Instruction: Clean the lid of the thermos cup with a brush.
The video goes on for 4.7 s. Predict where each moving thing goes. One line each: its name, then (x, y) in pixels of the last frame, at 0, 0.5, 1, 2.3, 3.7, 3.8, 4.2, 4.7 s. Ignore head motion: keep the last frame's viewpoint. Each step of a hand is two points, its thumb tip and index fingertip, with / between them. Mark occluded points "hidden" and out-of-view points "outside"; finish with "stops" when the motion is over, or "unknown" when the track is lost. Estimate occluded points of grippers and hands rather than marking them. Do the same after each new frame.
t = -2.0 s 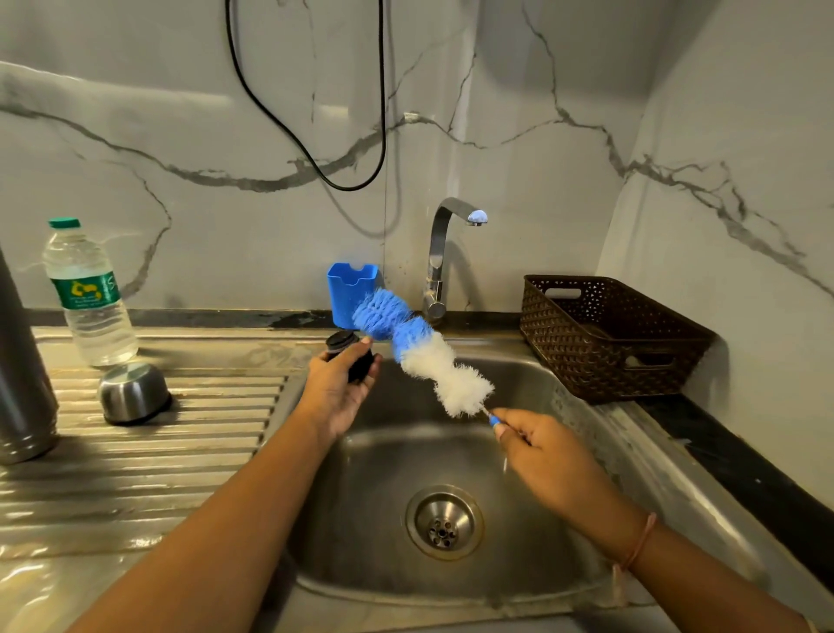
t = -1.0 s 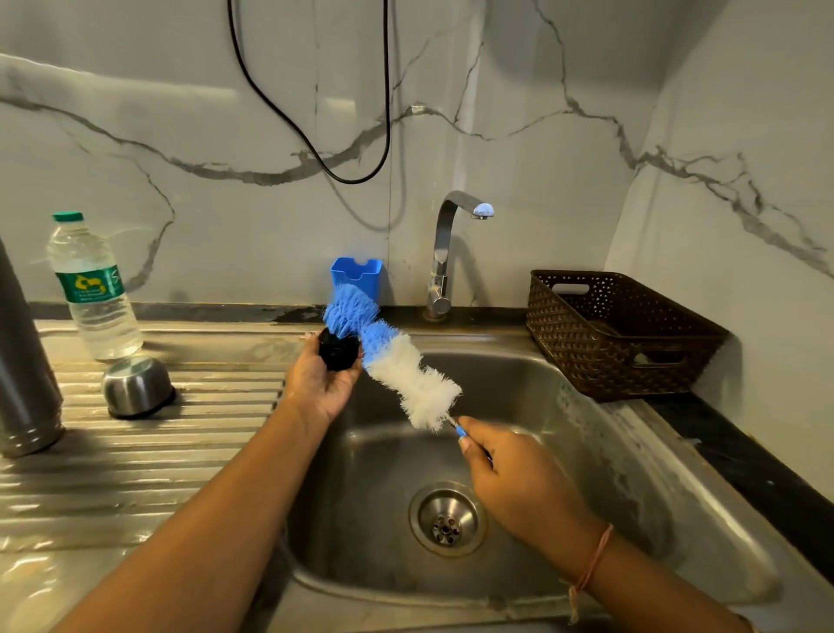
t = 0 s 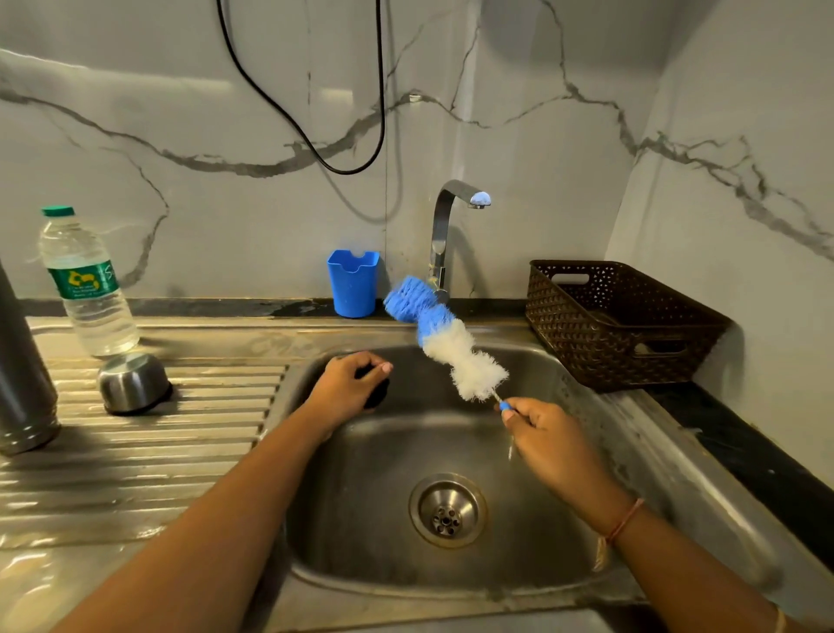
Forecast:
blue and white bottle brush: (457, 352) (460, 356) (459, 362) (426, 367) (413, 376) (420, 370) (462, 356) (460, 368)
black thermos stopper: (373, 385) (377, 375) (383, 368) (348, 348) (343, 356) (347, 352) (356, 355) (350, 320)
left hand: (388, 359)/(392, 367) (396, 387)/(381, 356) (400, 390)/(400, 345) (329, 336)/(349, 324) (340, 334)/(350, 325) (340, 335)/(356, 327) (353, 332)/(357, 336) (377, 318)/(345, 294)
right hand: (505, 404)/(496, 416) (503, 405)/(499, 425) (502, 407)/(503, 426) (478, 418)/(476, 423) (469, 427)/(468, 447) (476, 419)/(475, 440) (508, 406)/(503, 425) (506, 413)/(502, 433)

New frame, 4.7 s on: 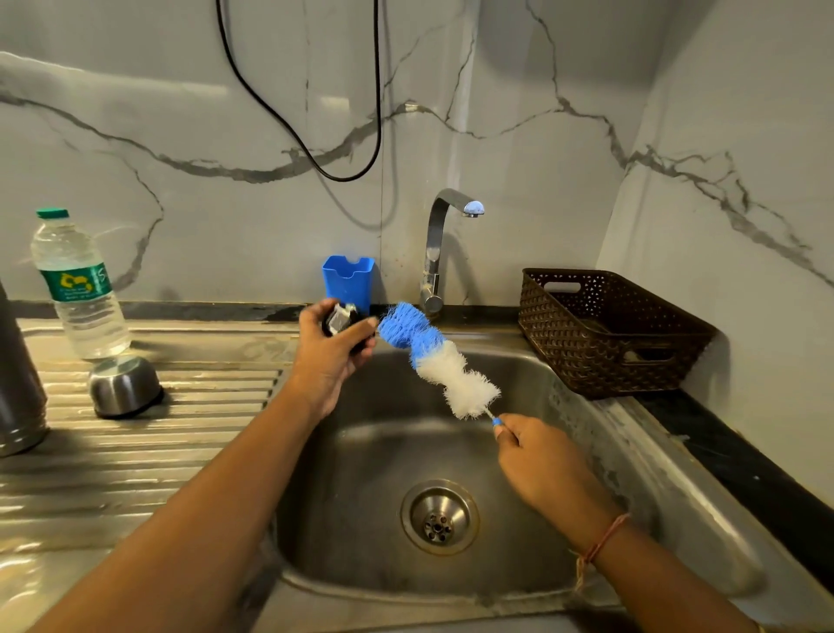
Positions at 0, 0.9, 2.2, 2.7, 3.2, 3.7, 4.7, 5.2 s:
blue and white bottle brush: (452, 373) (465, 370) (457, 379) (449, 365) (387, 246) (361, 247) (427, 260) (437, 321)
black thermos stopper: (344, 325) (408, 357) (237, 354) (233, 361) stops
steel thermos cup lid: (125, 386) (125, 386) (125, 386) (125, 386) (117, 369) (111, 369) (153, 355) (314, 343)
left hand: (371, 323)/(340, 299) (425, 370)/(403, 332) (259, 357)/(217, 338) (228, 370)/(177, 334) (170, 386)/(140, 350) (165, 386)/(123, 349) (187, 357)/(117, 338) (298, 327)/(319, 335)
right hand: (497, 419)/(494, 439) (510, 419)/(518, 448) (504, 429)/(520, 459) (494, 409)/(489, 427) (428, 261)/(438, 269) (385, 238)/(396, 236) (472, 282)/(480, 308) (489, 369)/(492, 376)

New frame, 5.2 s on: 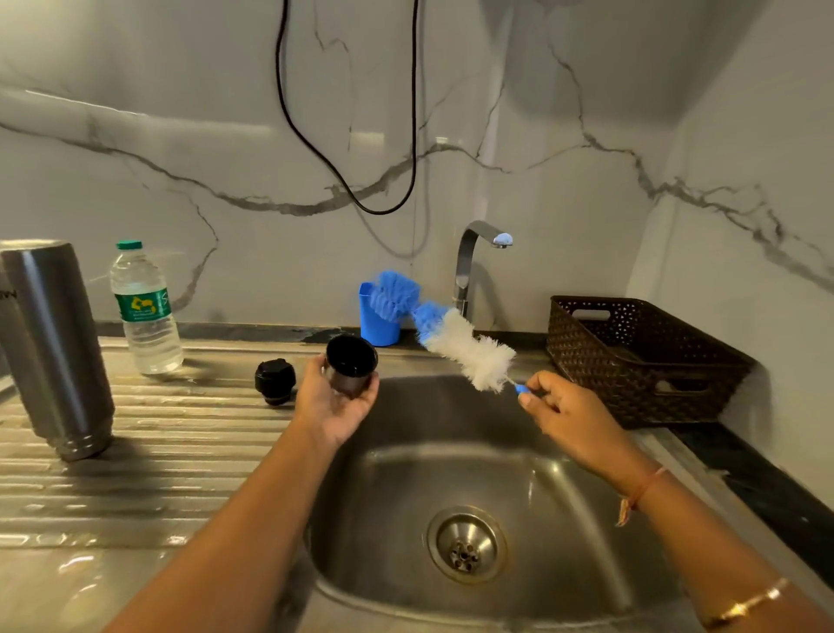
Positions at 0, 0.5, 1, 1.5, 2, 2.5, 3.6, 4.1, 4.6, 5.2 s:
blue and white bottle brush: (467, 346) (427, 390) (435, 378) (426, 399) (437, 397) (439, 401) (465, 289) (395, 241) (381, 269) (408, 206)
steel thermos cup lid: (349, 364) (354, 359) (356, 347) (355, 347) (360, 355) (362, 357) (358, 390) (360, 380) (360, 374) (356, 374)
left hand: (336, 349)/(354, 357) (358, 331)/(356, 338) (364, 323)/(350, 325) (364, 322)/(352, 324) (367, 328)/(364, 332) (362, 330)/(363, 334) (382, 379)/(349, 377) (383, 374)/(349, 364) (382, 368)/(349, 356) (377, 360)/(327, 354)
right hand: (517, 394)/(520, 401) (484, 416)/(479, 421) (493, 404)/(492, 428) (477, 418)/(471, 445) (487, 408)/(488, 442) (485, 427)/(482, 455) (514, 307)/(518, 311) (425, 212)/(427, 214) (407, 235)/(409, 235) (446, 179)/(453, 183)

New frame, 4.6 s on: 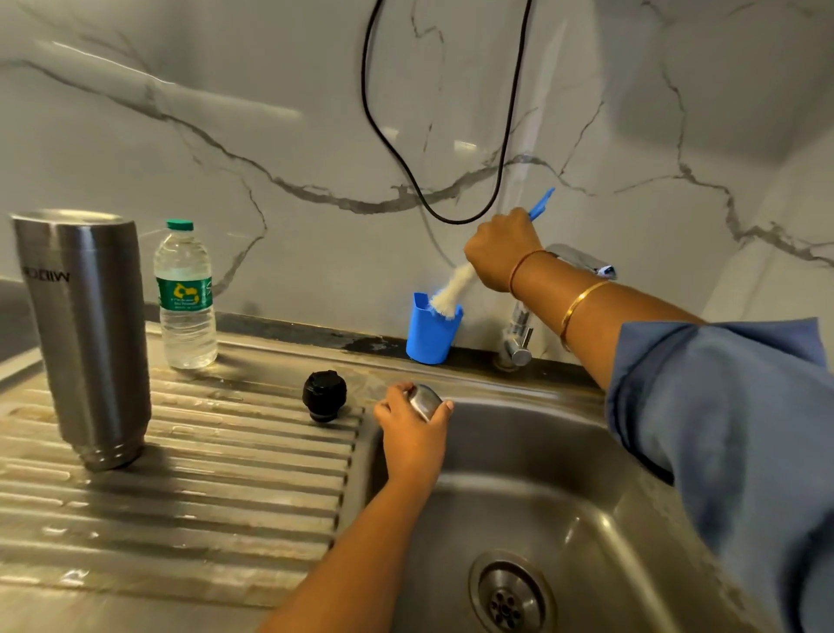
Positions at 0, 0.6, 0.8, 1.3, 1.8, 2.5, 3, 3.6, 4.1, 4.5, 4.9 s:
blue and white bottle brush: (455, 286) (510, 223) (508, 255) (554, 322) (565, 447) (564, 447) (550, 437) (554, 426) (567, 411) (613, 432) (618, 424)
steel thermos cup lid: (425, 402) (420, 401) (414, 401) (424, 406) (461, 421) (456, 409) (447, 406) (450, 402) (458, 408) (462, 432) (451, 443)
left hand: (448, 397)/(409, 378) (445, 388)/(384, 372) (438, 380)/(391, 374) (409, 381)/(421, 399) (466, 409)/(456, 411) (452, 390)/(454, 406) (442, 383)/(447, 397) (443, 382)/(447, 394) (457, 391)/(456, 396) (481, 429)/(453, 408) (462, 415)/(451, 432)
right hand: (491, 252)/(492, 252) (562, 199)/(567, 204) (558, 245)/(558, 243) (622, 349)/(620, 361) (637, 464)/(632, 460) (620, 463)/(631, 494) (621, 442)/(633, 472) (623, 437)/(640, 459) (651, 412)/(671, 422) (672, 438)/(715, 459) (688, 434)/(729, 463)

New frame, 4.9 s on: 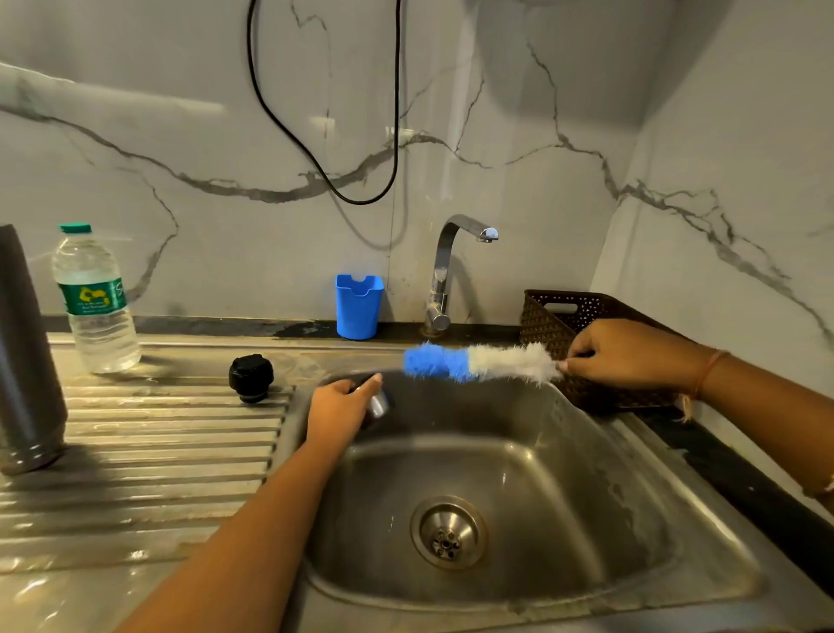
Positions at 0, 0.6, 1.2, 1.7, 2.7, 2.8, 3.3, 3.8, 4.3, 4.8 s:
blue and white bottle brush: (506, 362) (478, 383) (462, 401) (473, 379) (466, 378) (462, 370) (473, 360) (476, 363) (464, 376) (465, 371)
steel thermos cup lid: (373, 402) (400, 390) (387, 404) (387, 395) (364, 363) (390, 372) (411, 372) (399, 370) (396, 379) (390, 378)
left hand: (380, 376)/(373, 393) (391, 386)/(407, 386) (398, 400)/(402, 393) (396, 369)/(404, 369) (345, 366)/(369, 361) (367, 367)/(390, 367) (391, 366)/(407, 371) (379, 363)/(391, 369) (380, 374)/(392, 379) (380, 363)/(391, 373)
right hand: (556, 360)/(589, 379) (526, 394)/(542, 414) (513, 414)/(517, 423) (523, 389)/(541, 417) (521, 400)/(520, 406) (517, 391)/(515, 397) (522, 379)/(527, 398) (523, 383)/(534, 407) (513, 399)/(529, 421) (508, 389)/(520, 414)

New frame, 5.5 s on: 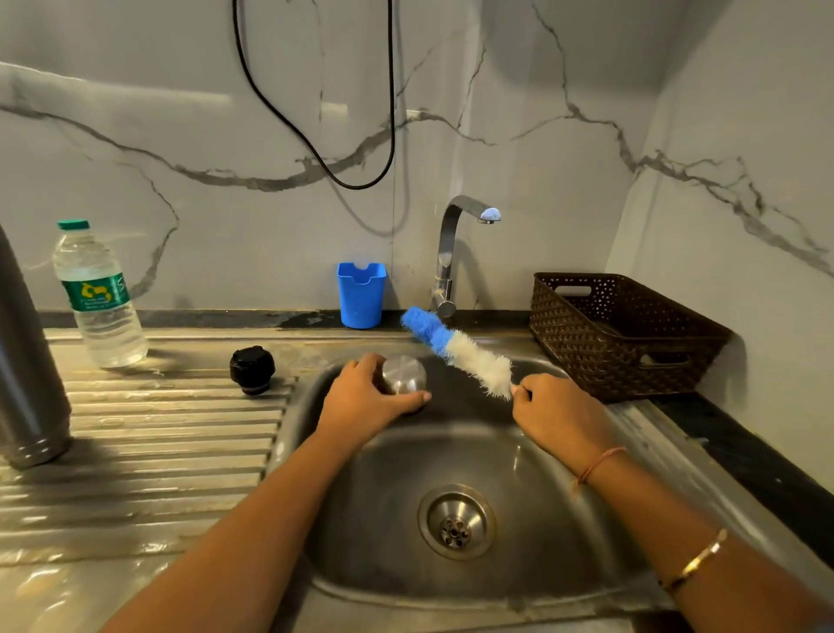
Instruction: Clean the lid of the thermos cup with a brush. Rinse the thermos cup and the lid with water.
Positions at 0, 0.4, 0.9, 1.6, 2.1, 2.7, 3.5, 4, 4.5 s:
blue and white bottle brush: (477, 360) (481, 358) (480, 366) (477, 368) (477, 368) (454, 332) (391, 223) (370, 243) (372, 244)
steel thermos cup lid: (403, 376) (407, 348) (315, 366) (193, 398) (193, 398) (178, 409) stops
left hand: (425, 395)/(386, 361) (433, 367)/(393, 331) (344, 377)/(295, 347) (215, 409)/(158, 382) (204, 373)/(146, 343) (333, 393)/(322, 378) (324, 388)/(321, 378) stops
right hand: (520, 381)/(530, 408) (524, 382)/(533, 409) (526, 390)/(536, 415) (522, 394)/(534, 419) (524, 392)/(535, 417) (503, 348)/(510, 362) (417, 188)/(423, 186) (380, 203)/(385, 202) (386, 243)/(359, 195)

